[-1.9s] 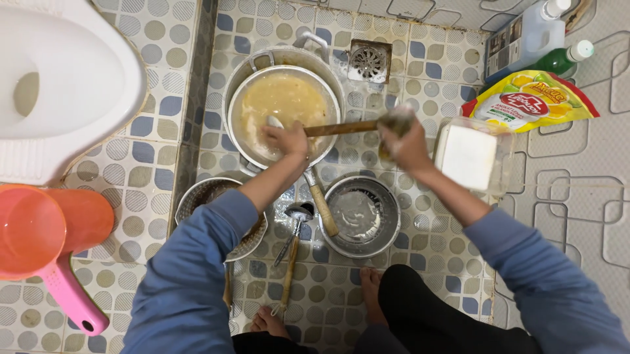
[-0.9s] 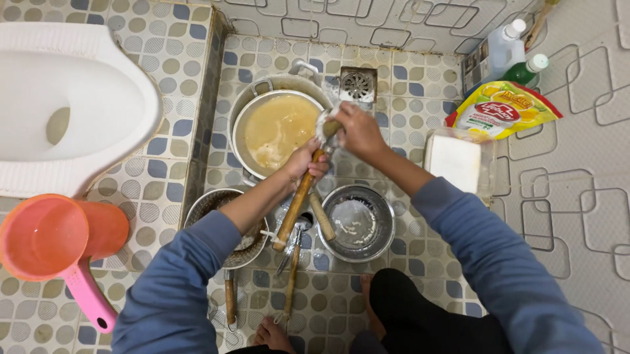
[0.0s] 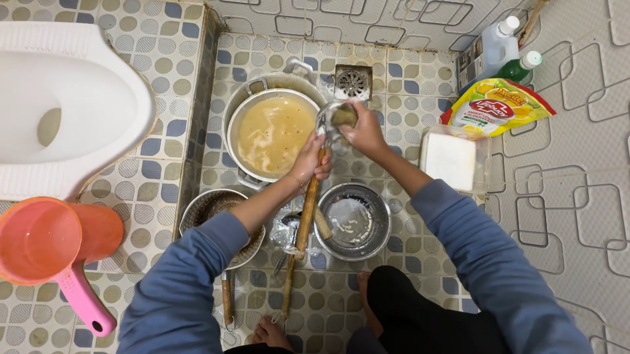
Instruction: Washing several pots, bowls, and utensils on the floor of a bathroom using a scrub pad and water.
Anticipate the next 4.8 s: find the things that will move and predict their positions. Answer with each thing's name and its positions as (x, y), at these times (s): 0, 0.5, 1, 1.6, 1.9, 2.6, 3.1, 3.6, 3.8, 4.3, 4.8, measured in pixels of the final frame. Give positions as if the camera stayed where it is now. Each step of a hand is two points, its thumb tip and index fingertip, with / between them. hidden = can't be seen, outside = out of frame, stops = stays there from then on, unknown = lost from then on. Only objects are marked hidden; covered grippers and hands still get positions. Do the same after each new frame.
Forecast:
metal ladle with thick brown wooden handle: (315, 179) (317, 179) (338, 169) (322, 180) (312, 192) (332, 174) (355, 163) (348, 160) (346, 165) (348, 174) (345, 144)
olive-yellow scrub pad: (344, 117) (346, 118) (352, 109) (353, 117) (343, 144) (384, 91) (370, 100) (364, 122) (354, 140) (357, 149) (361, 161)
left hand: (322, 135)/(327, 134) (326, 133)/(327, 140) (338, 123)/(345, 125) (341, 134)/(341, 141) (342, 158)/(340, 166) (344, 131)/(345, 140) (344, 121)/(352, 121) (338, 123)/(344, 124) (327, 116)/(338, 111) (335, 117)/(346, 118) (333, 112)/(347, 115)
right hand: (341, 126)/(346, 100) (345, 126)/(343, 114) (350, 118)/(359, 87) (363, 128)/(352, 99) (350, 138)/(348, 131) (380, 87)/(376, 67) (355, 102)/(376, 73) (353, 137)/(354, 127) (347, 146)/(348, 132) (350, 154)/(355, 137) (351, 158)/(353, 154)

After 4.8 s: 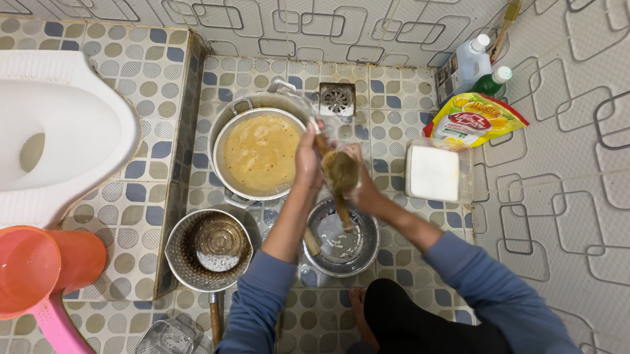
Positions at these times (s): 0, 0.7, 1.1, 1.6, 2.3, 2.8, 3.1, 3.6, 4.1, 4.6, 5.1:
metal ladle with thick brown wooden handle: (325, 155) (329, 177) (324, 185) (327, 201) (342, 171) (330, 176) (335, 180) (330, 178) (328, 180) (334, 189) (330, 190)
olive-yellow scrub pad: (341, 172) (349, 137) (338, 151) (333, 158) (337, 125) (354, 129) (354, 141) (383, 112) (355, 123) (372, 112) (368, 99)
left hand: (310, 124)/(325, 127) (327, 142)/(342, 144) (330, 150)/(339, 147) (344, 162)/(346, 162) (354, 167)/(358, 167) (326, 143)/(335, 141) (333, 147)/(339, 136) (331, 144)/(332, 152) (335, 150)/(337, 152) (340, 152)/(341, 157) (351, 161)/(355, 156)
right hand: (330, 169)/(332, 165) (347, 141)/(348, 119) (341, 154)/(335, 129) (337, 163)/(323, 133) (342, 142)/(342, 116) (341, 136)/(341, 137) (349, 135)/(343, 140) (366, 121)/(368, 104) (340, 145)/(348, 113) (357, 137)/(352, 113) (352, 121)/(358, 107)

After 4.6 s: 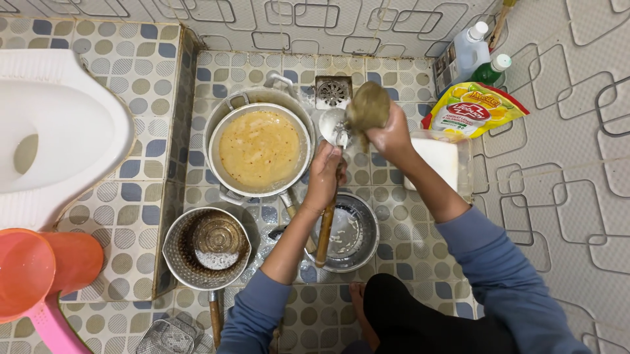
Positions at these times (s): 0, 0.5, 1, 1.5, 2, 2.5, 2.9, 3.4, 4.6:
metal ladle with thick brown wooden handle: (332, 187) (327, 188) (321, 189) (311, 189) (313, 190) (335, 186) (317, 178) (330, 182) (329, 182)
olive-yellow scrub pad: (368, 108) (365, 95) (343, 175) (335, 175) (341, 173) (343, 153) (337, 151) (350, 164) (337, 147)
left hand: (337, 149)/(338, 154) (348, 158)/(352, 153) (316, 147)/(327, 137) (318, 161)/(318, 128) (324, 167)/(322, 130) (317, 149)/(341, 151) (314, 147)/(307, 131) (318, 149)/(307, 139) (292, 140)/(292, 130)
right hand: (353, 133)/(348, 109) (349, 118)/(354, 103) (345, 176)/(324, 148) (335, 173)/(327, 146) (345, 175)/(330, 147) (335, 139)/(346, 111) (328, 165)/(322, 159) (328, 177)/(324, 171) (350, 148)/(343, 107)

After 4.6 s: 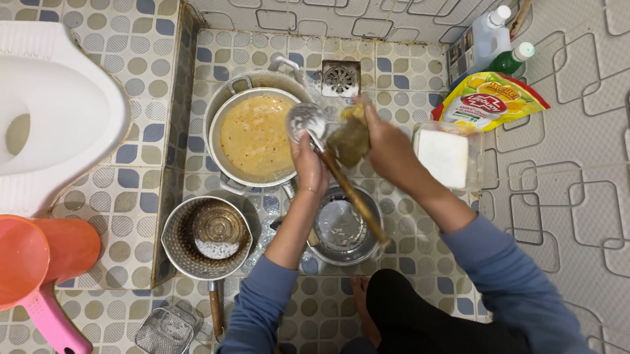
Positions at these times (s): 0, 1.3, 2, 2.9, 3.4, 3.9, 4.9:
metal ladle with thick brown wooden handle: (337, 174) (356, 182) (400, 181) (387, 219) stops
olive-yellow scrub pad: (349, 140) (369, 131) (416, 175) (439, 165) (422, 169) stops
metal saucepan with pale wooden handle and burnt underside: (259, 137) (259, 137) (259, 137) (258, 139) (258, 142) (249, 138) (243, 142)
left hand: (301, 130)/(301, 120) (350, 133)/(353, 115) (359, 153)/(350, 130) (264, 175)/(280, 191) (266, 175)/(281, 195) (253, 177)/(261, 188) (240, 175)/(235, 180)
right hand: (362, 140)/(357, 97) (346, 141)/(353, 130) (404, 179)/(408, 167) (430, 170)/(446, 149) (349, 125)/(346, 106) (306, 119)/(306, 111) (308, 123)/(311, 107)

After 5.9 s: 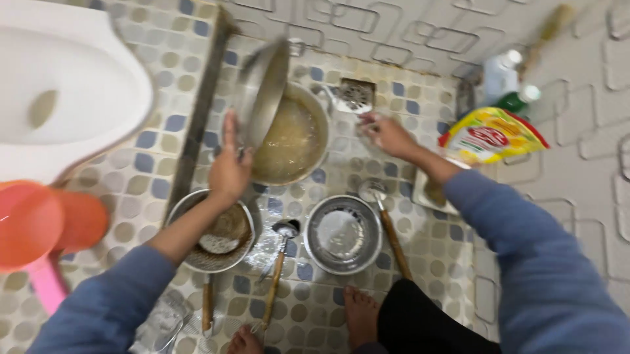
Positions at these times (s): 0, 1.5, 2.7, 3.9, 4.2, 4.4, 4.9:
olive-yellow scrub pad: (434, 192) (348, 117) (377, 114) (362, 122) (341, 139) (360, 105) (364, 116)
metal saucepan with pale wooden handle and burnt underside: (262, 98) (354, 113) (360, 135) (375, 151) (376, 157) (375, 153) (357, 134)
left hand: (251, 153)/(226, 112) (329, 160)/(335, 169) (336, 174)/(336, 172) (343, 180)/(341, 179) (338, 183)/(339, 191) (341, 183)/(341, 192) (328, 173)/(327, 162)
right hand: (364, 130)/(361, 118) (344, 133)/(346, 100) (380, 130)/(375, 117) (338, 127)/(339, 121) (333, 159)/(326, 136) (342, 127)/(351, 98) (359, 116)/(366, 97)

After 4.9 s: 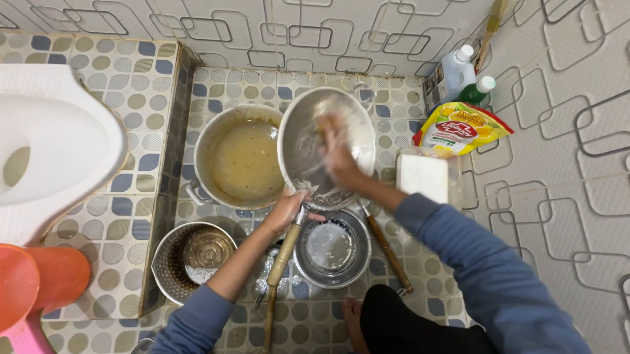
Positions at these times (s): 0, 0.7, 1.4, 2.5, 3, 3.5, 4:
olive-yellow scrub pad: (324, 131) (297, 162) (324, 188) (327, 111) (364, 107) (309, 193) (312, 190)
metal saucepan with pale wooden handle and burnt underside: (327, 148) (322, 146) (314, 154) (331, 166) (313, 134) (306, 134) (294, 133)
left hand: (307, 188)/(305, 178) (305, 187)/(305, 183) (294, 178)/(297, 183) (297, 146)/(303, 156) (259, 134)/(274, 143) (257, 153)/(269, 148) (242, 149)/(259, 142)
right hand: (325, 130)/(331, 111) (319, 165)/(311, 142) (338, 208)/(318, 185) (322, 101)/(326, 103) (375, 99)/(363, 94) (303, 188)/(308, 179) (312, 203)/(317, 194)

